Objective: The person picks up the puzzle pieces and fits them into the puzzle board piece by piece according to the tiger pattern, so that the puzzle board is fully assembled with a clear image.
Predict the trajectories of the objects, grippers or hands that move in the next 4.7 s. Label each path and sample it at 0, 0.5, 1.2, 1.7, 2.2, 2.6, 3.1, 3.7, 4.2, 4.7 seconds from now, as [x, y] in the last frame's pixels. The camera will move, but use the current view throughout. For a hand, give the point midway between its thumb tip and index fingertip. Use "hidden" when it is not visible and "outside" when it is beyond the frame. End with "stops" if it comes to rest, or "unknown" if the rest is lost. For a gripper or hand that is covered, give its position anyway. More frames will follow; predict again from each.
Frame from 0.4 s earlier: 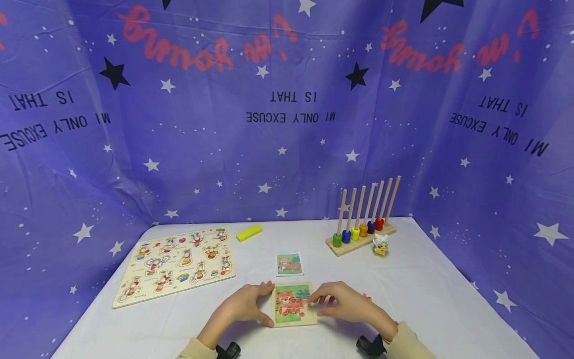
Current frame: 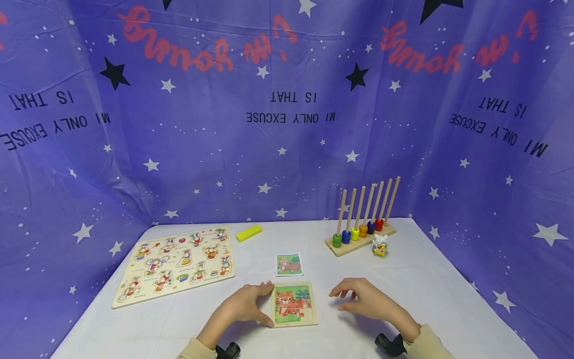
green and orange puzzle piece: [366, 300] [366, 300] [365, 301] [366, 300] [348, 302] [326, 306] [310, 310] [307, 312] [306, 313] hidden
right hand: [334, 305] [356, 303] [364, 303] [365, 303] [348, 297] [325, 301] [309, 307] [304, 310] [305, 313] unknown

